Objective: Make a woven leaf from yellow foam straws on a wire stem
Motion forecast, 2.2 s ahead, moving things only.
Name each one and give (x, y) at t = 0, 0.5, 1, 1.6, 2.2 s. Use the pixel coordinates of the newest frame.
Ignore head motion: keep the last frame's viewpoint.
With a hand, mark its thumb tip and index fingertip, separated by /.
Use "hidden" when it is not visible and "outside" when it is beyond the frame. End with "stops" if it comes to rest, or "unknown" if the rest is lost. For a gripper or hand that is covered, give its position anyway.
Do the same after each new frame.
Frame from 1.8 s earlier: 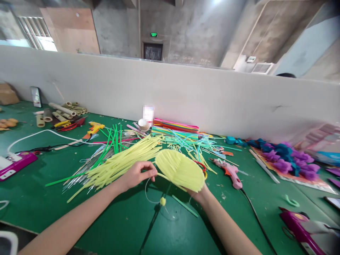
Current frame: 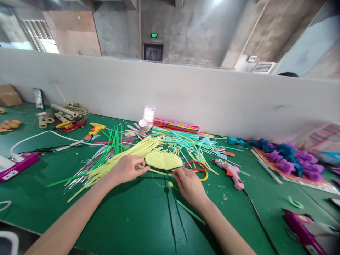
yellow woven leaf on wire stem: (164, 162) (167, 164) (165, 164) (162, 166) (163, 169)
yellow foam straw: (159, 172) (155, 168) (156, 166) (151, 175) (164, 179)
left hand: (149, 168)/(142, 170) (144, 156)/(134, 158) (138, 147)/(136, 147) (146, 152)/(147, 156) (155, 165)/(154, 172)
right hand: (176, 174)/(174, 178) (179, 182)/(180, 186) (175, 181)/(175, 185) (169, 181)/(170, 184) (179, 170)/(177, 169)

